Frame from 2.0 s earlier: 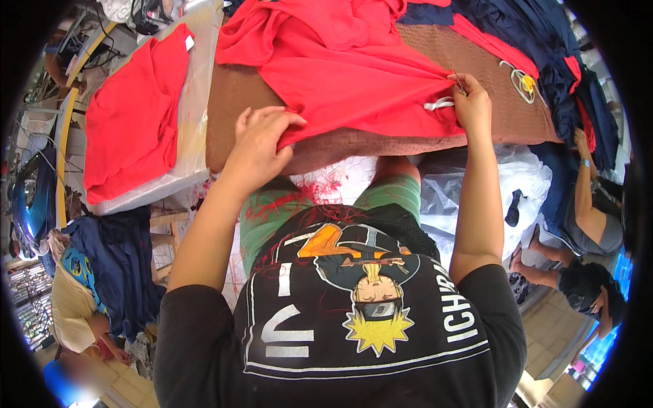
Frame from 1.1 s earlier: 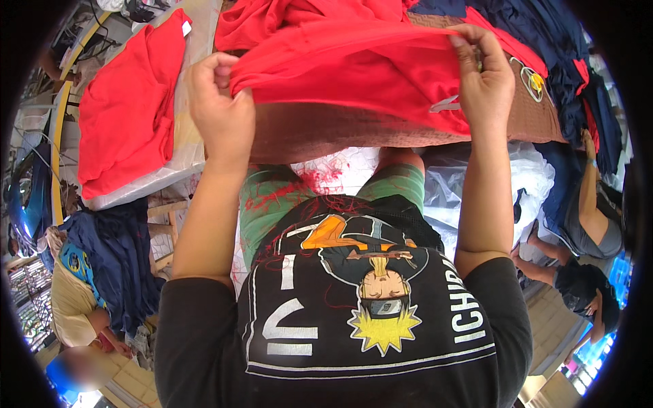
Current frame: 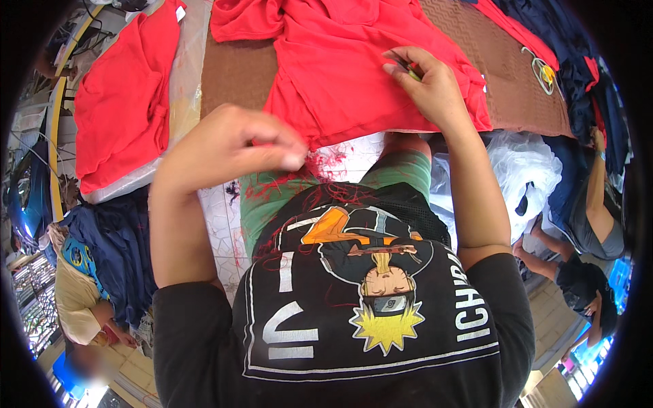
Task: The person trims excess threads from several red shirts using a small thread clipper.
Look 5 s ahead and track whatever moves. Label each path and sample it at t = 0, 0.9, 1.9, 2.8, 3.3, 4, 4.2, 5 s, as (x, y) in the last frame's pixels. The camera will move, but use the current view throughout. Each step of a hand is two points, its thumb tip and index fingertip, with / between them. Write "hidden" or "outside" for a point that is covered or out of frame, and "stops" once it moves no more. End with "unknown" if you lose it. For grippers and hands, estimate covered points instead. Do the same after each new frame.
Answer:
red shirt with logo patches and drawstring: (347, 66) (356, 61) (356, 61) (358, 59) (361, 62) (346, 73) (337, 66) (336, 55)
small thread clipper: (406, 67) (370, 98) (373, 92) (372, 96) (370, 96) (378, 87) (364, 84) (318, 99)
left hand: (291, 160)/(294, 149) (329, 88)/(325, 87) (333, 89)/(331, 84) (329, 80)/(327, 80) (345, 122)/(337, 104) (299, 85)/(300, 77) (296, 71)/(296, 56) (283, 101)/(280, 95)
right hand: (386, 72)/(388, 54) (369, 103)/(359, 90) (367, 98)/(362, 85) (367, 101)/(360, 86) (367, 102)/(360, 87) (375, 96)/(367, 80) (360, 94)/(352, 76) (311, 104)/(307, 95)

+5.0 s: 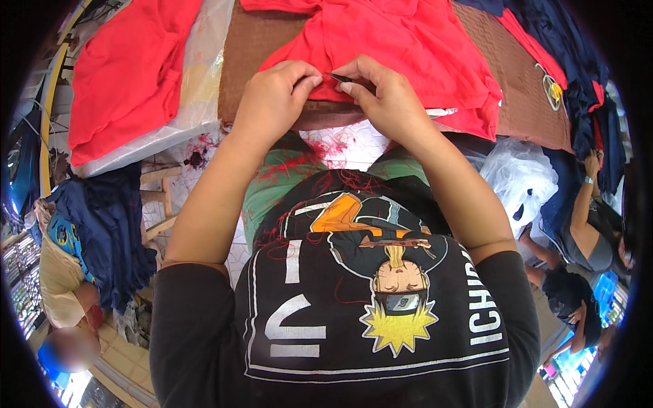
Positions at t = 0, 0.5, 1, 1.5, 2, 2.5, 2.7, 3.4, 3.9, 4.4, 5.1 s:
red shirt with logo patches and drawstring: (372, 43) (373, 40) (366, 46) (379, 47) (372, 43) (372, 39) (372, 39) (373, 39) (417, 58) (401, 37) (377, 43)
small thread clipper: (352, 82) (348, 81) (399, 67) (508, 67) (404, 53) (386, 64) (383, 68) (383, 74) (469, 53) (452, 62) (468, 58)
left hand: (314, 79)/(311, 72) (315, 72)/(310, 71) (305, 91)/(301, 79) (277, 28)/(281, 21) (349, 67)/(356, 51) (341, 61)/(341, 57) (343, 58)/(341, 53) (346, 60)/(348, 60) (360, 17)/(364, 33) (413, 66)/(415, 56) (306, 48)/(299, 26)
right hand: (344, 86)/(341, 76) (343, 88)/(339, 75) (387, 76)/(388, 55) (472, 60)/(470, 56) (390, 54)/(395, 38) (373, 70)/(373, 58) (373, 74)/(371, 63) (375, 78)/(372, 66) (454, 55)/(452, 40) (444, 63)/(444, 54) (460, 56)/(459, 48)

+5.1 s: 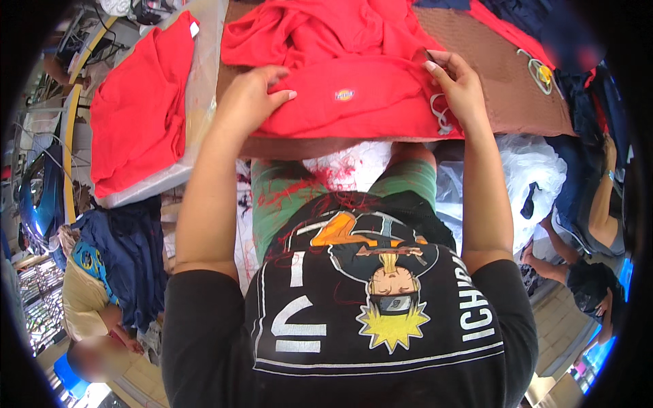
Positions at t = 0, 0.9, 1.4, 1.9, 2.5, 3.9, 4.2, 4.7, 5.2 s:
red shirt with logo patches and drawstring: (342, 69) (259, 62) (326, 59) outside (327, 66) (330, 60) (329, 60) (334, 56) (323, 65)
small thread clipper: (439, 63) (374, 41) hidden hidden (455, 117) (438, 106) (446, 102) (425, 109) (433, 116)
left hand: (284, 85)/(277, 65) (311, 149)/(304, 115) (192, 57)/(207, 54) unknown
right hand: (430, 63)/(429, 55) (372, 45)/(378, 31) outside unknown

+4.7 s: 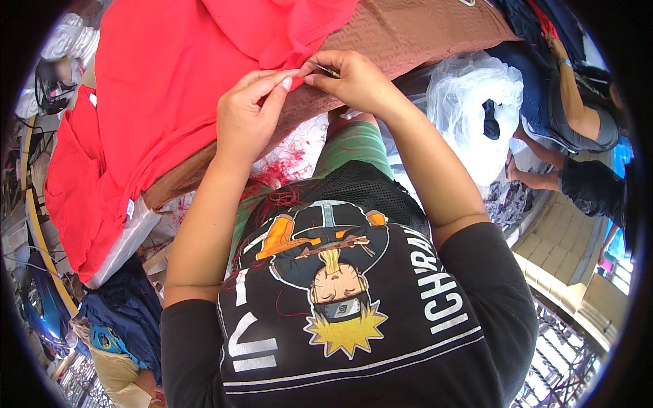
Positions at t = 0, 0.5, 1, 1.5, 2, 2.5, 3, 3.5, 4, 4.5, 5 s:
red shirt with logo patches and drawstring: (204, 66) (198, 81) (194, 87) (197, 90) (198, 88) (193, 94) stops
small thread clipper: (325, 70) (333, 74) (333, 73) (345, 88) (329, 78) (337, 75) (346, 69) (337, 77) (335, 78) (354, 85) (336, 95)
left hand: (287, 80)/(293, 70) (292, 84)/(292, 83) (295, 85)/(293, 83) (299, 125)/(287, 90) (287, 85)/(281, 77) (293, 86)/(291, 81) (295, 87)/(292, 82) (297, 87)/(294, 82) (298, 97)/(296, 98) (295, 121)/(287, 102) (287, 104)/(284, 104)
right hand: (309, 80)/(305, 72) (321, 85)/(319, 70) (319, 89)/(318, 80) (337, 97)/(312, 75) (306, 90)/(311, 88) (329, 86)/(325, 71) (329, 87)/(326, 77) (324, 91)/(320, 82) (325, 90)/(319, 79) (354, 92)/(344, 76) (343, 100)/(326, 85)

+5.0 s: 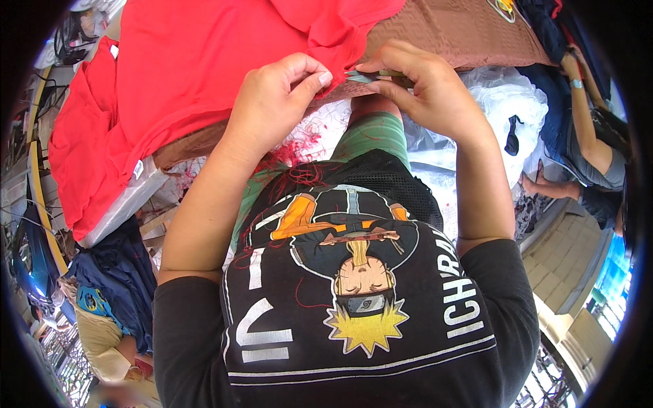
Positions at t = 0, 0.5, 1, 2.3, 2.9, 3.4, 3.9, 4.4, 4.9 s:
red shirt with logo patches and drawstring: (225, 56) (224, 49) (226, 53) (223, 45) (217, 47) (218, 47) (234, 23) (205, 27) (198, 21)
small thread clipper: (375, 78) (371, 70) (364, 70) (359, 59) (371, 54) (355, 81) (394, 54) (381, 17) (367, 43)
left hand: (321, 79)/(317, 79) (312, 115)/(299, 113) (321, 94)/(312, 74) (317, 66)/(309, 62) (306, 55)/(313, 60) (319, 74)/(318, 80) (334, 62)/(347, 52) (311, 80)/(307, 70) (308, 33)/(301, 22)
right hand: (381, 84)/(367, 66) (379, 79)/(367, 58) (362, 78)/(349, 57) (343, 67)/(351, 56) (356, 62)/(368, 43) (342, 85)/(351, 71) (369, 56)/(377, 67) outside/(354, 20) (329, 57)/(329, 65)

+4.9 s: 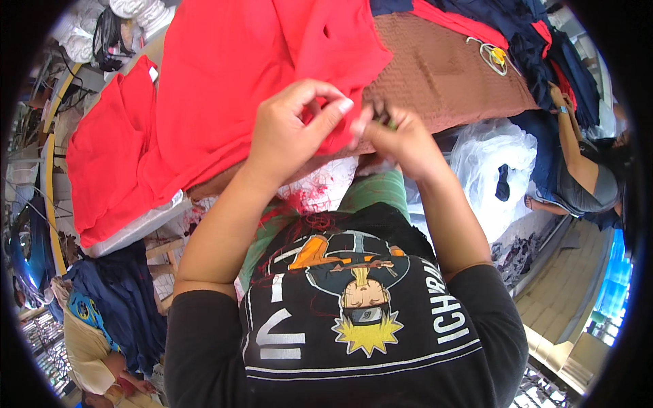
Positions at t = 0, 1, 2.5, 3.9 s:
red shirt with logo patches and drawstring: (255, 76) (276, 55) (277, 72) (294, 103)
small thread clipper: (384, 115) (423, 100) (465, 26) (440, 98)
left hand: (340, 104)/(335, 93) outside (219, 84)/(191, 86) (281, 93)/(286, 80)
right hand: (354, 125)/(352, 131) (387, 107)/(381, 82) (456, 27)/(461, 19) (413, 90)/(415, 73)

